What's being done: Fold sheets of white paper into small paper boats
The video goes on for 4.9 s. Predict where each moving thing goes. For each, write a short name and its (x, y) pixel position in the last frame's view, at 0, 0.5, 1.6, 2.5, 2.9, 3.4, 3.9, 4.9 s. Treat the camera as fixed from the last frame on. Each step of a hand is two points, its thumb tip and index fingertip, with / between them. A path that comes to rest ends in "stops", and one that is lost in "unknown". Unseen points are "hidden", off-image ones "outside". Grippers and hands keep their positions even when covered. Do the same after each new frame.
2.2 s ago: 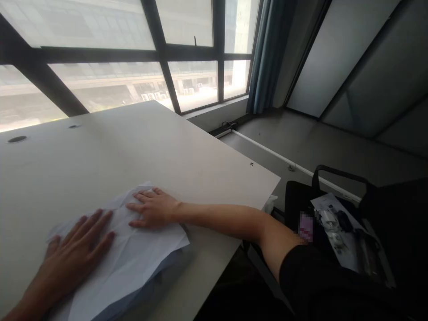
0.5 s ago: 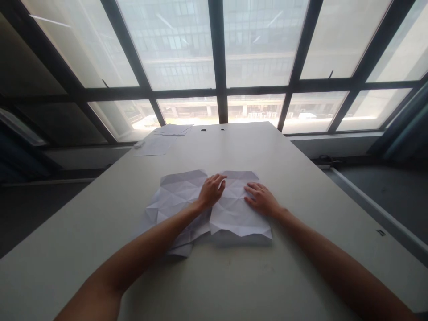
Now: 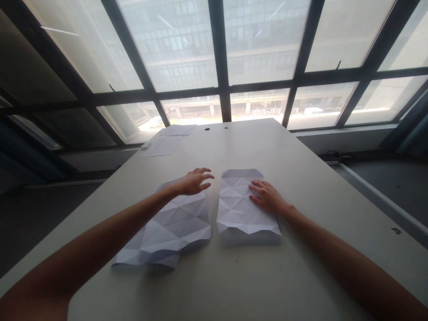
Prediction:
white paper sheet (paper boat): (246, 205) (248, 204) (248, 198) (246, 198) (247, 196) (246, 196) (247, 195) (249, 199)
stack of creased white paper: (171, 225) (162, 220) stops
left hand: (211, 184)/(215, 179) (241, 201)/(240, 184) (232, 187)/(233, 179) (244, 204)/(244, 185) (242, 197)/(237, 182) (235, 192)/(241, 185) (242, 198)/(238, 183) (239, 196)/(244, 190)
right hand: (251, 196)/(249, 186) (253, 194)/(250, 183) (259, 182)/(260, 175) (250, 194)/(252, 181) (253, 191)/(257, 179) (257, 189)/(256, 181) (256, 189)/(256, 185) (257, 186)/(257, 186)

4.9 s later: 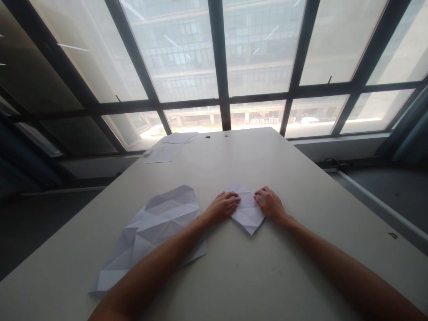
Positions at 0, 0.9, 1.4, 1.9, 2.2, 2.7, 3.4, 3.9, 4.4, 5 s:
white paper sheet (paper boat): (247, 210) (241, 203) (247, 188) (246, 190) (244, 188) (236, 190) (242, 200) (246, 207) (240, 210) (240, 217)
left hand: (237, 206)/(242, 200) (239, 211)/(242, 201) (240, 218)/(243, 197) (236, 203)/(240, 202) (233, 200)/(235, 202) (217, 186)/(219, 192) (226, 198)/(226, 193) (239, 212)/(242, 200) (238, 211)/(241, 197) (239, 216)/(244, 201)
right hand: (256, 196)/(255, 196) (250, 203)/(245, 198) (252, 197)/(253, 191) (249, 201)/(247, 199) (250, 203)/(245, 203) (258, 188)/(258, 189) (260, 188)/(259, 191) (256, 195)/(256, 195) (243, 215)/(239, 209) (244, 214)/(237, 205)

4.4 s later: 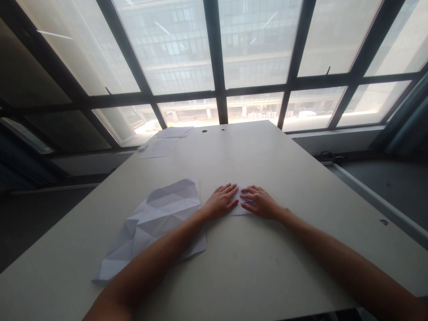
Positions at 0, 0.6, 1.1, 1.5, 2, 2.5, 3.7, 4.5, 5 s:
left hand: (238, 201)/(240, 189) (239, 206)/(244, 191) (240, 208)/(245, 191) (242, 208)/(246, 192) (242, 207)/(244, 190) (236, 197)/(236, 186) (244, 208)/(251, 197) (239, 199)/(244, 193) (240, 204)/(243, 190)
right hand: (243, 205)/(239, 199) (244, 204)/(237, 196) (245, 204)/(242, 189) (246, 204)/(243, 190) (246, 206)/(238, 196) (246, 203)/(243, 190) (249, 201)/(245, 188) (248, 198)/(247, 201) (244, 205)/(239, 191)

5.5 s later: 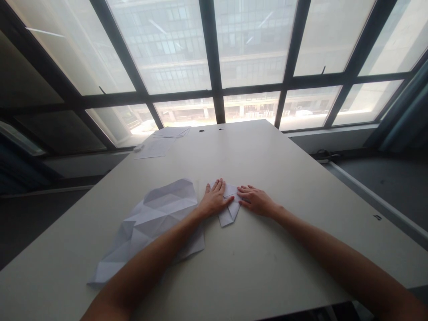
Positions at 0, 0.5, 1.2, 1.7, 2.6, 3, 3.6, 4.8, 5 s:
white paper sheet (paper boat): (229, 203) (229, 203) (235, 191) (237, 188) (238, 191) stops
left hand: (234, 197)/(226, 182) (231, 198)/(237, 189) (236, 198)/(240, 190) (232, 196)/(239, 191) (231, 197)/(236, 189) (232, 199)/(237, 188) (238, 208)/(241, 189) (236, 207)/(242, 193) (236, 207)/(243, 193)
right hand: (240, 201)/(234, 195) (241, 201)/(231, 196) (244, 197)/(240, 196) (243, 201)/(242, 204) (243, 198)/(236, 195) (243, 199)/(238, 197) (240, 202)/(239, 194) (247, 195)/(241, 186) (247, 194)/(242, 186)

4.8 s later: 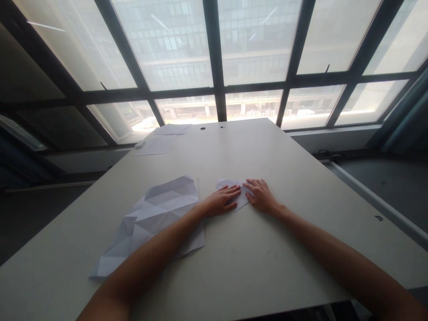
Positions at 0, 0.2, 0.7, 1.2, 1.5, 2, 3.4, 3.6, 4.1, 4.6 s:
left hand: (236, 206)/(243, 191) (236, 205)/(243, 192) (238, 204)/(246, 201) (237, 201)/(244, 186) (233, 194)/(239, 186) (233, 194)/(241, 191) (237, 201)/(242, 191) (238, 199)/(243, 195) (233, 193)/(237, 190) (232, 191)/(233, 191)
right hand: (247, 194)/(242, 184) (247, 193)/(242, 185) (250, 189)/(245, 183) (249, 194)/(241, 191) (250, 193)/(241, 189) (246, 193)/(239, 192) (242, 196)/(242, 183) (242, 197)/(239, 186) (244, 193)/(240, 192) (245, 192)/(243, 194)

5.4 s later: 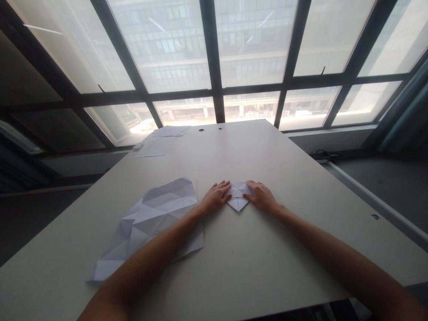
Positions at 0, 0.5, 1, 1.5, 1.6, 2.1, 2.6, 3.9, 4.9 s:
white paper sheet (paper boat): (238, 194) (239, 195) (236, 189) (238, 184) (237, 184) (237, 184) (235, 185) (236, 188) (238, 191)
left hand: (232, 196)/(233, 185) (233, 197)/(234, 185) (228, 186)/(231, 186) (229, 192)/(234, 186) (233, 195)/(235, 186) (238, 203)/(240, 186) (234, 196)/(230, 182) (237, 201)/(237, 186) (239, 204)/(239, 187)
right hand: (245, 194)/(244, 184) (245, 195)/(245, 187) (248, 186)/(244, 186) (252, 191)/(242, 186) (250, 194)/(242, 189) (238, 202)/(236, 186) (240, 199)/(239, 185) (240, 199)/(237, 187) (237, 198)/(239, 183)

